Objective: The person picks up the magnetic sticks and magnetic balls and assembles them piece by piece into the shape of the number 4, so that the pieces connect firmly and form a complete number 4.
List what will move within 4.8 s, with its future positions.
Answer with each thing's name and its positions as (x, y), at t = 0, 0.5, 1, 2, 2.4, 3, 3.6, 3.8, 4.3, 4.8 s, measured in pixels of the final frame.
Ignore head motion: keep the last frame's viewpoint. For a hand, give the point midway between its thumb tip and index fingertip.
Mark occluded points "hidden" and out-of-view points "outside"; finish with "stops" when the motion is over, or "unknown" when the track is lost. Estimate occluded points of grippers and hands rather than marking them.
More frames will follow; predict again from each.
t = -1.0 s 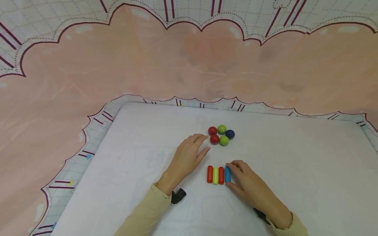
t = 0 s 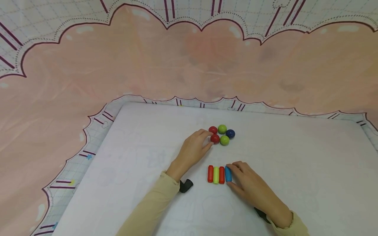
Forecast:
blue magnetic stick: (229, 174) (229, 174) (230, 173) (231, 171) (231, 170) (232, 169) (232, 169) (231, 168) (231, 167) (230, 165)
red magnetic ball: (215, 139) (215, 139) (215, 139) (214, 140) (215, 140) (214, 140) (214, 141) (215, 141) (212, 142) (211, 147)
left hand: (209, 139) (211, 138) (211, 139) (211, 140) (211, 140) (211, 140) (211, 141) (212, 141) (210, 143) (208, 147)
right hand: (223, 176) (223, 175) (226, 174) (228, 173) (228, 172) (229, 172) (229, 171) (229, 171) stops

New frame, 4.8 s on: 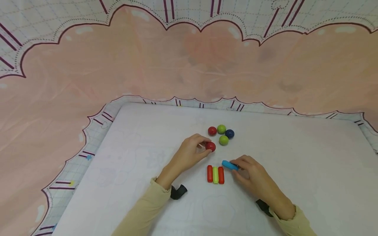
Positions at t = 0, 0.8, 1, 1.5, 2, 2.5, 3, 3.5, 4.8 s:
blue magnetic stick: (230, 165) (229, 163) (228, 162) (225, 161) (223, 160) (223, 160) (222, 159) (221, 159) (213, 159)
red magnetic ball: (210, 147) (207, 152) (207, 153) (207, 154) (209, 155) (208, 156) (208, 155) (206, 156) (199, 157)
left hand: (207, 147) (204, 153) (203, 154) (203, 155) (205, 156) (205, 157) (205, 156) (207, 158) (200, 158)
right hand: (227, 168) (226, 166) (225, 165) (222, 164) (220, 163) (220, 163) (219, 162) (218, 162) (219, 159)

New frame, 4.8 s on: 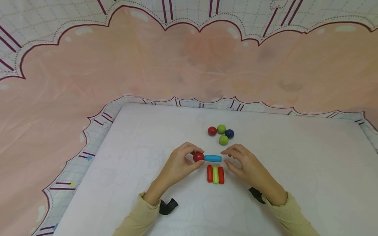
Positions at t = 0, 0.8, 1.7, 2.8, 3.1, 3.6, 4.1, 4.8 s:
green magnetic ball: (224, 140) (224, 140) (223, 140) (221, 143) (221, 144) (223, 147) (224, 152) (225, 155)
right hand: (219, 159) (221, 148) (219, 144) (216, 145) (216, 146) (217, 149) (218, 154) (219, 156)

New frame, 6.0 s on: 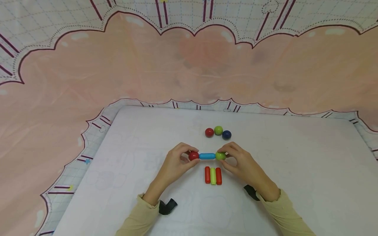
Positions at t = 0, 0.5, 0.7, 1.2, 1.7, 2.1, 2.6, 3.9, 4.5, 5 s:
left hand: (195, 157) (194, 155) (195, 155) (195, 155) (196, 155) (196, 155) (195, 155) (204, 174) stops

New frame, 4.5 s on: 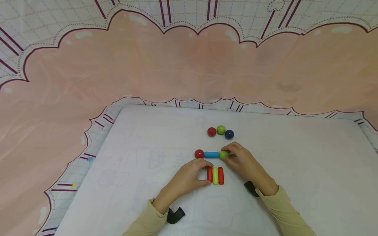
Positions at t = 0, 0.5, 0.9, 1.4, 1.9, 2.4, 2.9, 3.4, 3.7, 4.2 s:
red magnetic stick: (210, 174) (210, 174) (210, 174) (208, 171) (205, 167) (201, 161) (197, 156) (195, 150) (194, 148) (194, 144)
left hand: (208, 174) (207, 174) (207, 174) (205, 171) (202, 167) (198, 162) (195, 156) (193, 152) (193, 150) (192, 144)

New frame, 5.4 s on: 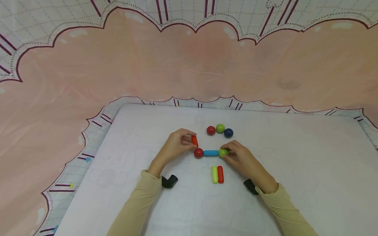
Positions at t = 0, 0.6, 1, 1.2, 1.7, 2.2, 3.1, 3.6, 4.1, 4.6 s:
left hand: (192, 141) (194, 142) (195, 143) (195, 143) (195, 144) (196, 145) (195, 153) stops
right hand: (218, 154) (218, 154) (217, 154) (218, 154) (217, 154) (217, 154) (214, 155) (214, 157) (210, 164) (209, 171)

